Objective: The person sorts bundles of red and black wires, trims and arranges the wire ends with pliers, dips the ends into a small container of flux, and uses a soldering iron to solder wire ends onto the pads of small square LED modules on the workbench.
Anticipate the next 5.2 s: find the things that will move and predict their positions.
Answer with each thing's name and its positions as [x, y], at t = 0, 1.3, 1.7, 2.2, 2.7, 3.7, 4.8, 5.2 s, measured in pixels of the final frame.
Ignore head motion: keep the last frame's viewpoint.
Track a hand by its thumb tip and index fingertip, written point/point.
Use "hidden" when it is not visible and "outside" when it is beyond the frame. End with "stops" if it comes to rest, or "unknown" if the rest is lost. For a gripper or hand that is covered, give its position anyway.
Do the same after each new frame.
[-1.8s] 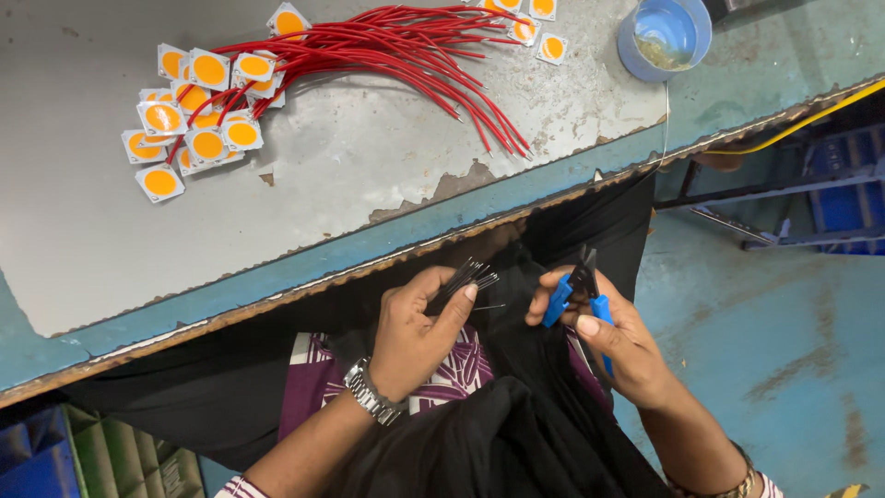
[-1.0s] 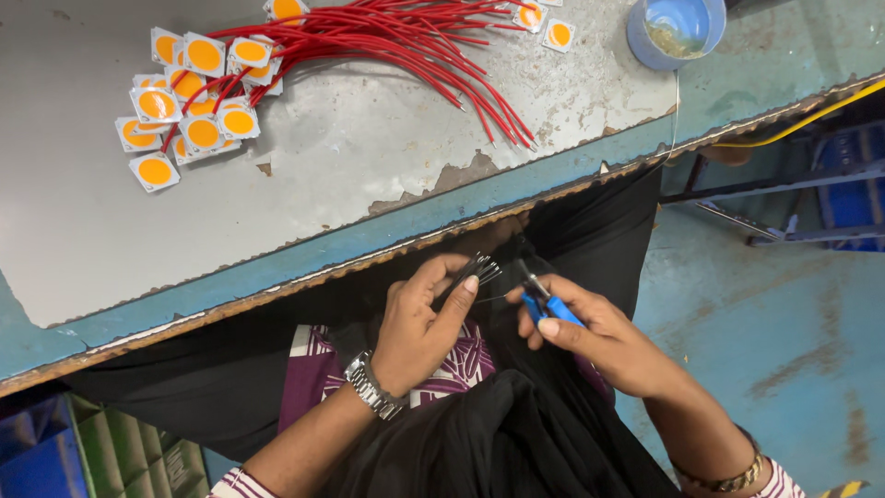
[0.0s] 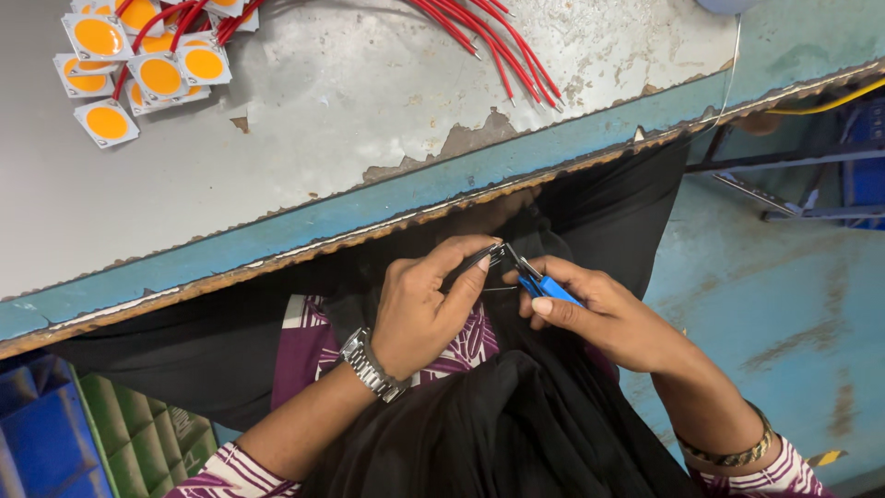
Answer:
bundle of short black wires: [477, 263] [479, 261] [483, 262] [484, 264] [483, 266] [493, 273] [496, 278] [495, 281]
left hand: [482, 263]/[490, 240] [485, 259]/[481, 252] [487, 261]/[483, 260] [489, 266]/[497, 252] [491, 267]/[497, 250] [501, 274]/[509, 253] [503, 277]/[511, 265] [503, 278]/[508, 265]
right hand: [536, 306]/[511, 280] [542, 312]/[514, 295] [541, 315]/[514, 292] [538, 309]/[515, 288] [537, 310]/[515, 291] [545, 315]/[518, 295] stops

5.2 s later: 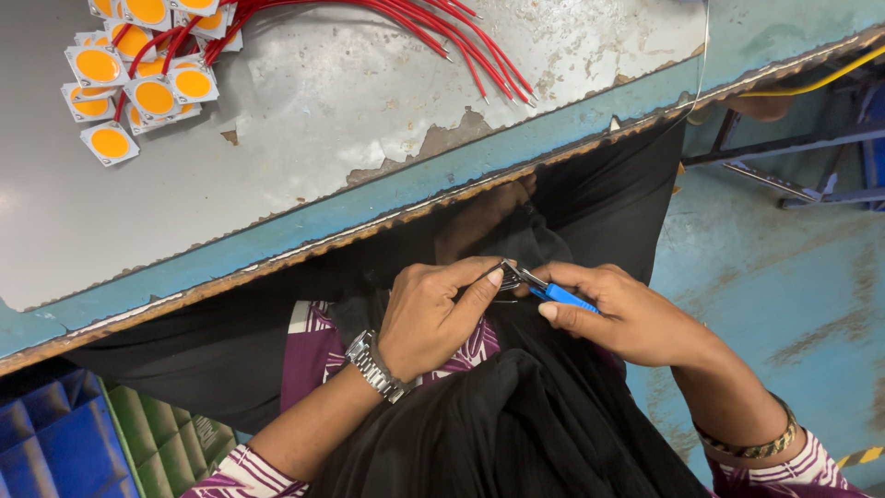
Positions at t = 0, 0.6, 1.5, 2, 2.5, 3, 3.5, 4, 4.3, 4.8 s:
bundle of short black wires: [491, 277] [488, 272] [482, 263] [480, 263] [479, 264] [473, 258] [471, 255] [466, 256] [455, 255] [457, 263]
blue-handled cutting pliers: [548, 290] [554, 285] [552, 287] [555, 283] [571, 274] [567, 270] [565, 272] [557, 278] [544, 284] [538, 292]
left hand: [498, 274]/[504, 261] [493, 270]/[499, 260] [486, 263]/[487, 255] [484, 261]/[484, 249] [484, 263]/[478, 268] [476, 259]/[472, 261] [481, 260]/[475, 256] [487, 267]/[476, 268] [478, 267]/[473, 267] [485, 269]/[489, 265]
right hand: [543, 312]/[521, 292] [553, 308]/[524, 289] [553, 311]/[523, 288] [550, 306]/[524, 285] [572, 297]/[542, 273] [568, 295]/[538, 270] [566, 295]/[538, 272] [556, 303]/[527, 279] [543, 310]/[514, 286] [535, 315]/[507, 290]

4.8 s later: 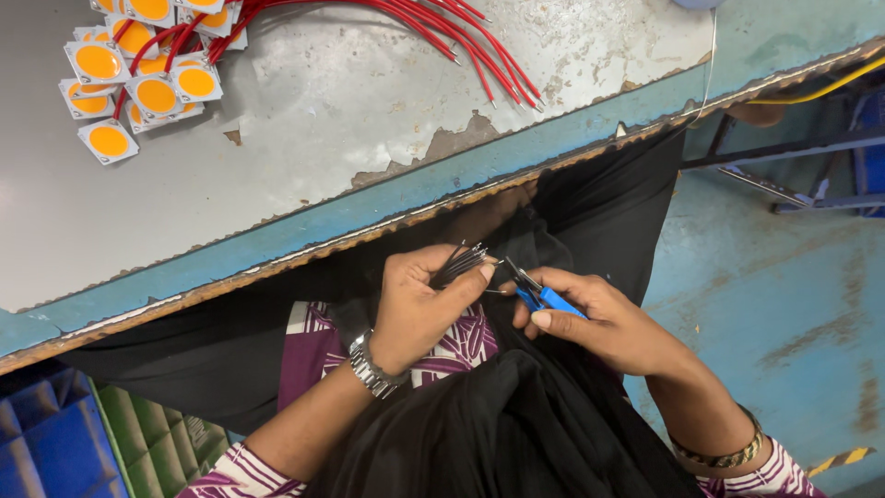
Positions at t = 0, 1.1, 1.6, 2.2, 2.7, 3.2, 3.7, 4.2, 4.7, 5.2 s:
bundle of short black wires: [458, 266] [458, 265] [457, 263] [458, 245] [458, 260] stops
left hand: [486, 272]/[490, 267] [486, 269]/[490, 264] [486, 267]/[489, 263] [479, 250]/[481, 259] [483, 263]/[486, 265] stops

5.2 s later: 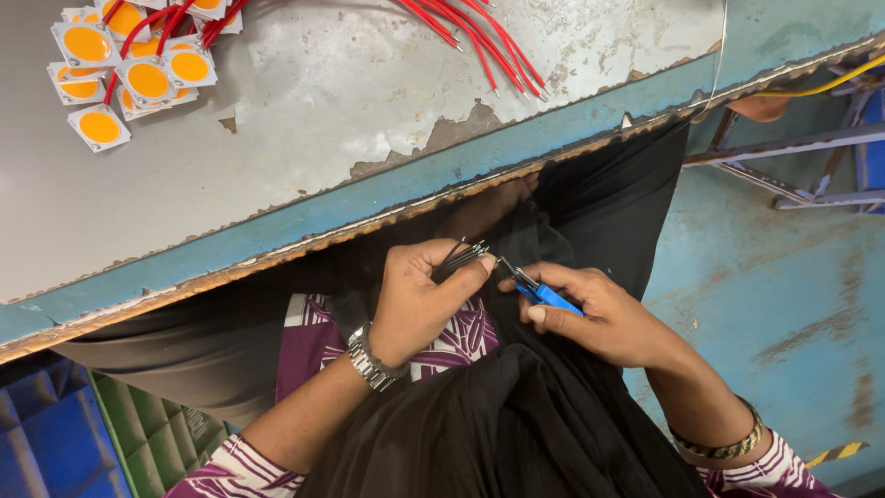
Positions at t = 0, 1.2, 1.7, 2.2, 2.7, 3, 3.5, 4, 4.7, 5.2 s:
bundle of short black wires: [459, 260] [485, 260] [502, 273] [515, 273] [610, 281] [598, 248] [585, 243] [547, 219] [525, 219] [541, 234]
left hand: [486, 263]/[485, 274] [471, 271]/[488, 277] [485, 285]/[497, 298] [500, 286]/[511, 282] [595, 297]/[601, 274] [585, 279]/[586, 252] [568, 269]/[570, 250] [519, 262]/[521, 257] [506, 243]/[517, 237] [539, 258]/[536, 238]

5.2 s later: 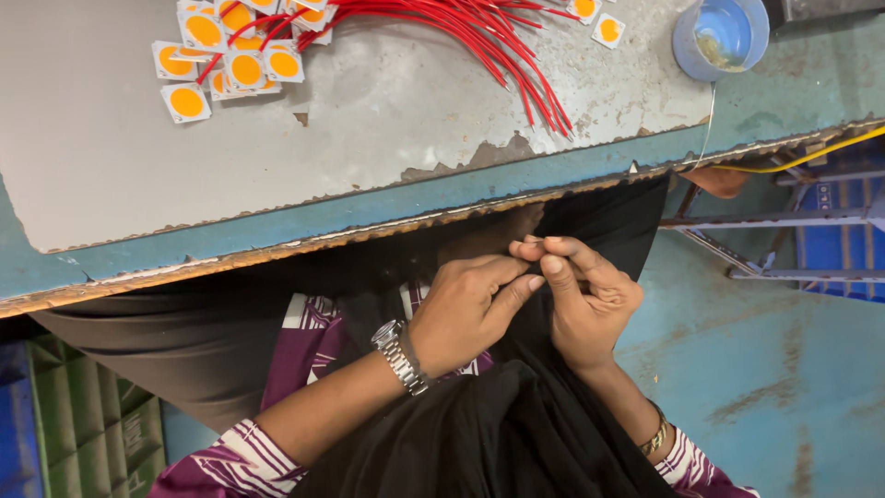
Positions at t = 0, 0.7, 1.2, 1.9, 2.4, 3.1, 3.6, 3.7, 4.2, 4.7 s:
left hand: [535, 284]/[533, 267] [540, 287]/[544, 278] [528, 279]/[532, 282] [521, 273]/[530, 265] [520, 274]/[530, 266] [520, 274]/[531, 263] [516, 271]/[525, 278] [516, 269]/[526, 277] [517, 269]/[526, 272] [523, 273]/[528, 278]
right hand: [551, 258]/[548, 240] [550, 277]/[544, 240] [539, 264]/[522, 251] [536, 262]/[508, 253] [547, 260]/[517, 241] [536, 265]/[548, 225] [532, 263]/[544, 219] [534, 262]/[545, 216] [535, 261]/[550, 209] [532, 261]/[541, 219]

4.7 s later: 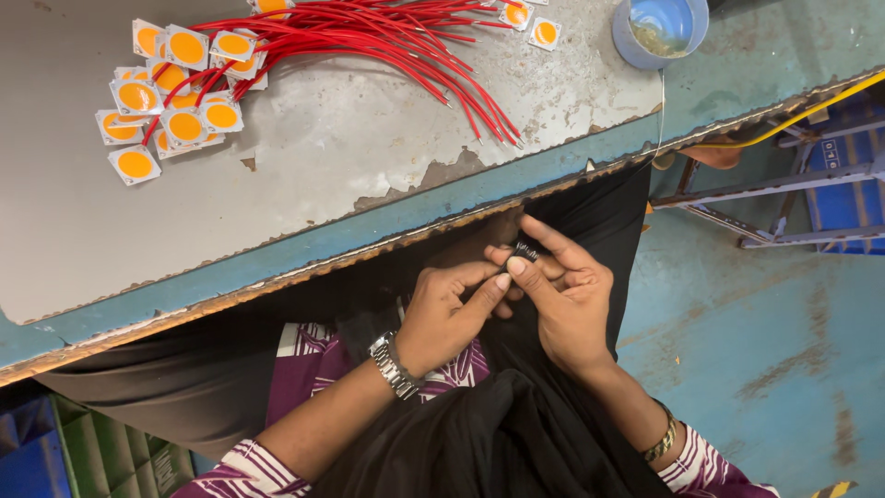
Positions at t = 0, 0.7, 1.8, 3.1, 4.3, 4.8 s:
bundle of short black wires: [519, 257] [504, 264] [473, 266] [467, 276] [479, 277] [469, 270]
yellow and blue soldering iron: hidden hidden hidden [881, 253] [726, 334] [737, 324]
left hand: [507, 279]/[515, 282] [498, 279]/[503, 285] [488, 286]/[490, 279] [487, 286]/[483, 279] [498, 285]/[486, 290] [492, 283]/[485, 281]
right hand: [517, 264]/[522, 221] [513, 274]/[523, 213] [508, 279]/[532, 229] outside/[872, 240] [752, 341]/[756, 316] [770, 331]/[771, 303]

